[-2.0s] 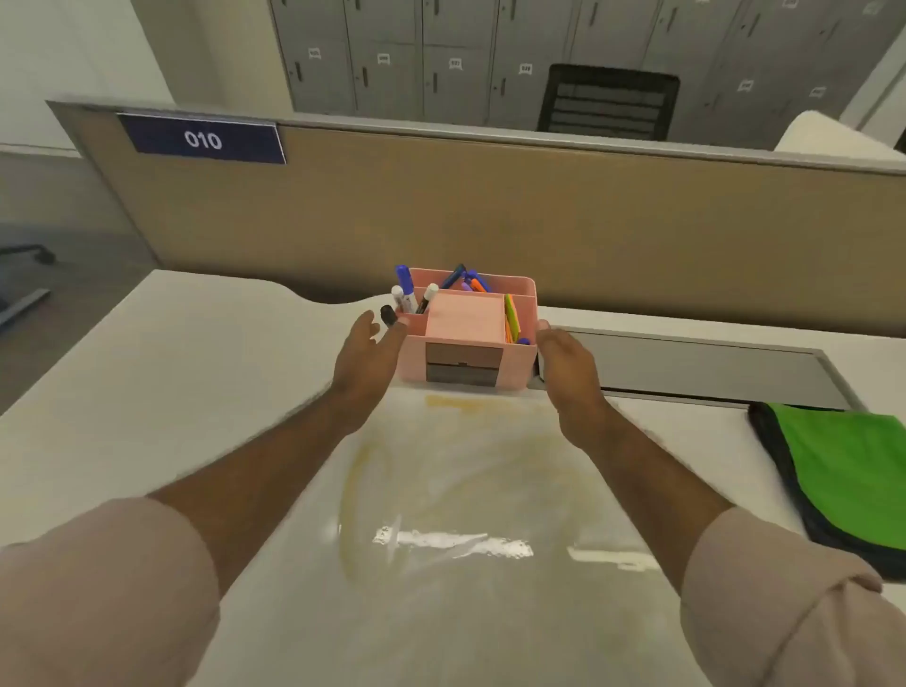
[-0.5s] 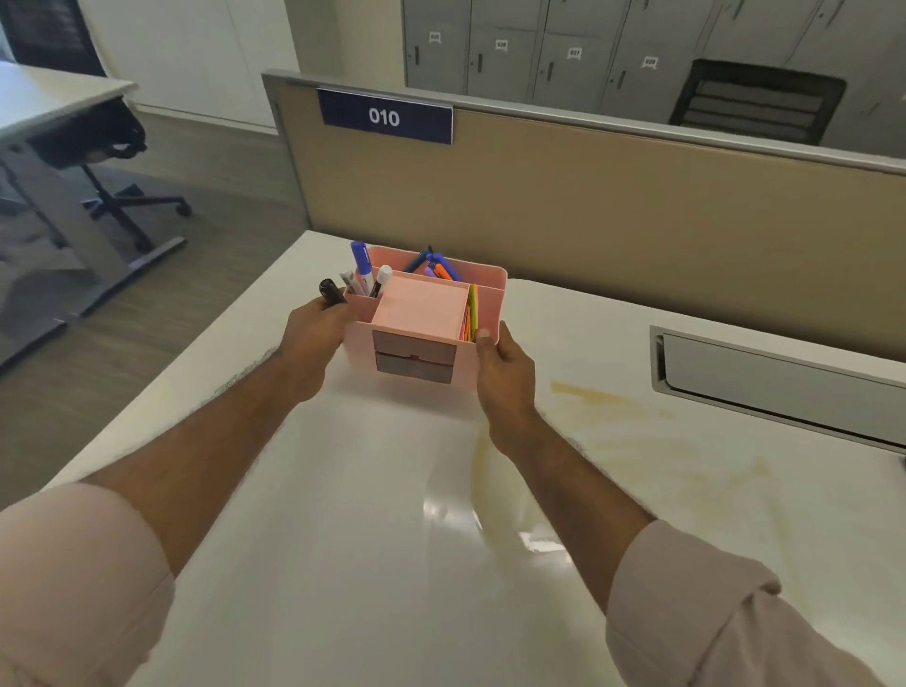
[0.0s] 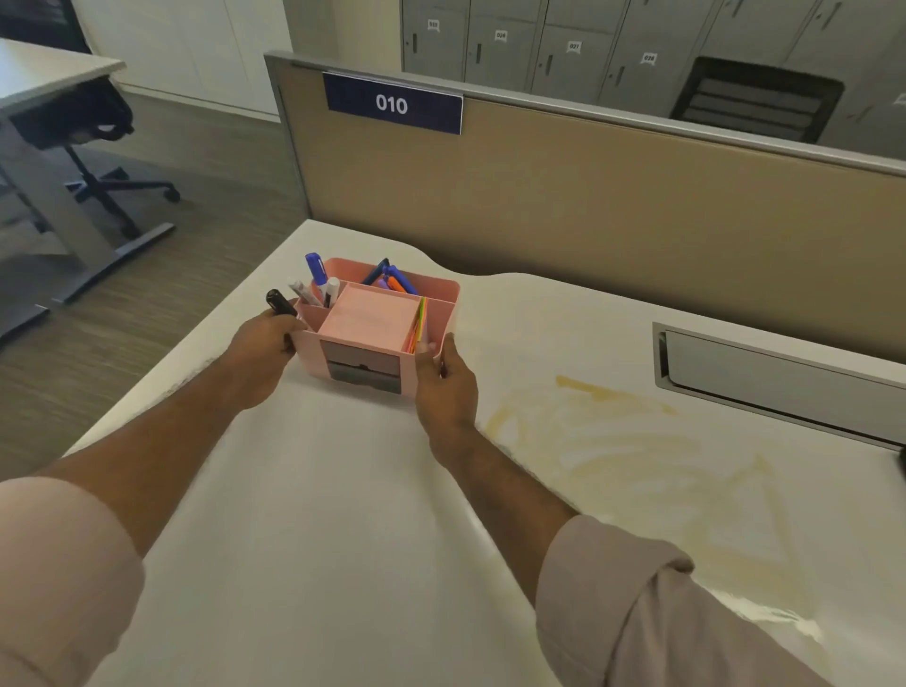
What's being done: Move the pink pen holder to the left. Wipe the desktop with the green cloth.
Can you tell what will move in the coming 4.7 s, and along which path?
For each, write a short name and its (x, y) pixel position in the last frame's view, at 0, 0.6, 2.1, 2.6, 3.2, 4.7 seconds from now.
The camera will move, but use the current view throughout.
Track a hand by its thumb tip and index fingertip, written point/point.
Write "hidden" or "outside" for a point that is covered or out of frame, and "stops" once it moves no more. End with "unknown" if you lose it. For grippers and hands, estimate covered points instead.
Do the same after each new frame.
green cloth with black trim: outside outside outside outside (892, 470) (568, 443)
left hand: (301, 329)/(301, 313) (387, 337)/(341, 278) outside outside outside/(904, 457) (448, 445)/(442, 404)
right hand: (423, 341)/(445, 330) (499, 354)/(531, 331) outside outside outside (533, 450)/(561, 388)

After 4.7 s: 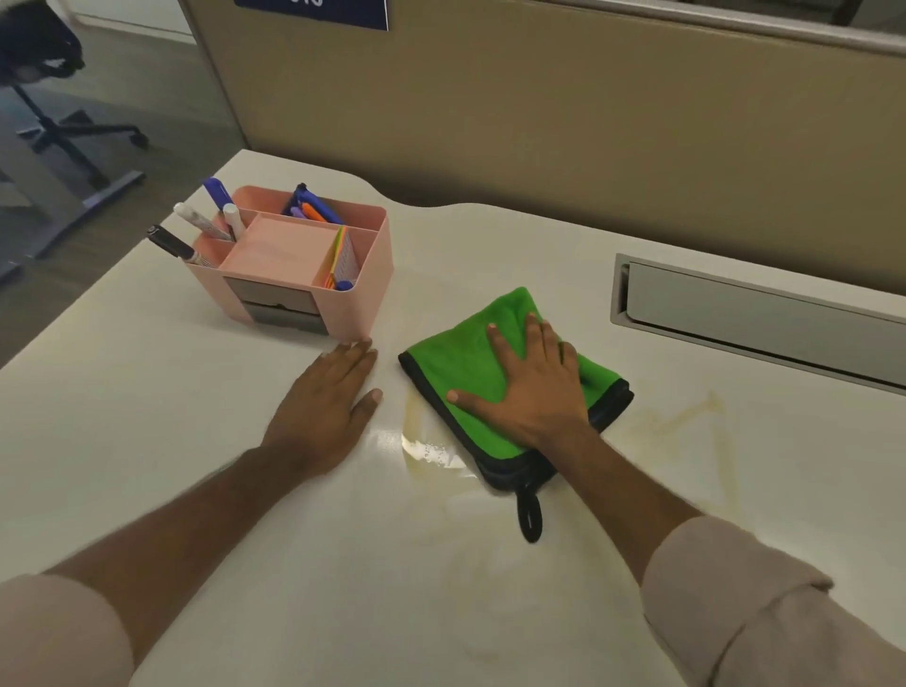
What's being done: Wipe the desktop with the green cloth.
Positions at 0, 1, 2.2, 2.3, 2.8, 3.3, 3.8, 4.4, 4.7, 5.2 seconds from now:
green cloth with black trim: (515, 385) (509, 428) (527, 418) (476, 427) (501, 528) (593, 426) (529, 632) (625, 458) (718, 465) (721, 647)
left hand: (372, 388)/(370, 345) (344, 384)/(351, 342) (344, 387)/(352, 346) (343, 385)/(352, 346) (346, 393)/(356, 350) (346, 391)/(359, 349) (386, 414)/(391, 367) (405, 422)/(405, 369) stops
right hand: (460, 391)/(501, 326) (459, 383)/(494, 340) (447, 376)/(463, 338) (395, 394)/(410, 352) (421, 504)/(444, 426) (526, 378)/(569, 344) (449, 620)/(476, 515) (559, 435)/(589, 368) (650, 416)/(695, 370) (631, 580)/(686, 502)

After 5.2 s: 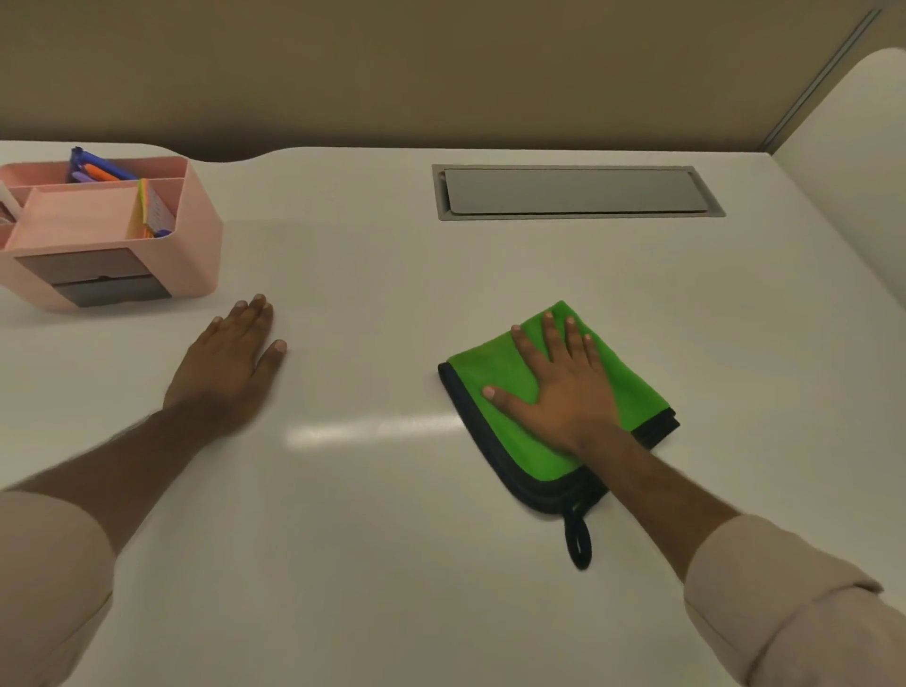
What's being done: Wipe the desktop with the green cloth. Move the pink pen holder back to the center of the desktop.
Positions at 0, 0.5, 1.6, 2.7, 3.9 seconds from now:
green cloth with black trim: (556, 405) (618, 427) (579, 403) (514, 441) (509, 449)
left hand: (276, 343)/(264, 305) (278, 345)/(264, 306) (270, 343)/(259, 305) (264, 342)/(263, 306) outside
right hand: (492, 391)/(519, 327) (550, 405)/(586, 347) (512, 356)/(569, 318) (450, 396)/(521, 363) (174, 198)/(205, 191)

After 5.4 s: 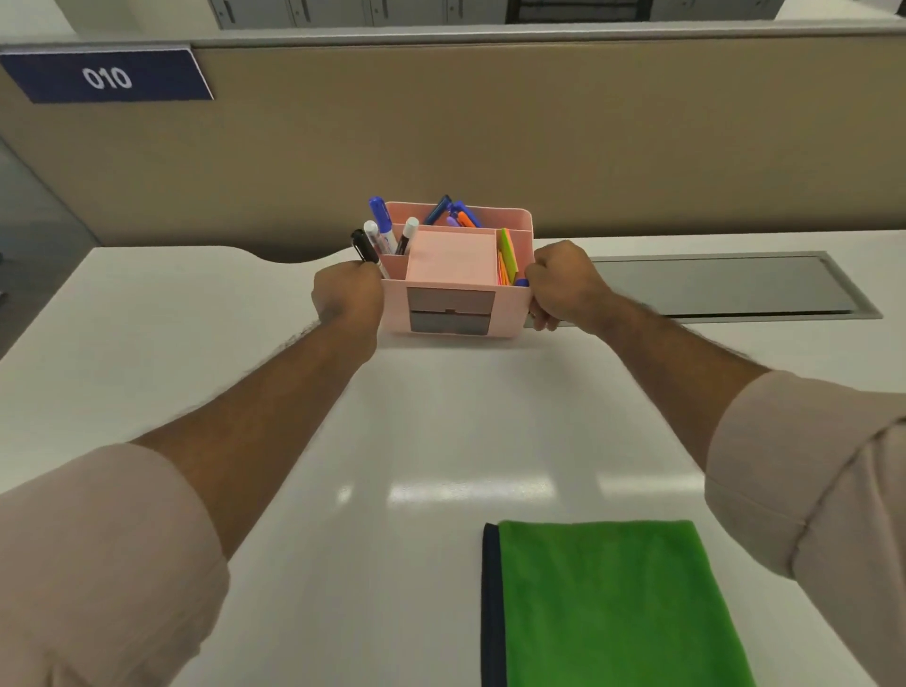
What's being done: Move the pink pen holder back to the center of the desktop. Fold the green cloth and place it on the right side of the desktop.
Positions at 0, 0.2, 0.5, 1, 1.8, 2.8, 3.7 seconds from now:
green cloth with black trim: (609, 616) (609, 616) (609, 616) (609, 616) (609, 616) (573, 584) (836, 397)
right hand: (537, 267)/(528, 287) (536, 262)/(526, 280) (528, 251)/(521, 262) (525, 254)/(520, 269) (585, 381)/(587, 369) outside/(713, 640) outside

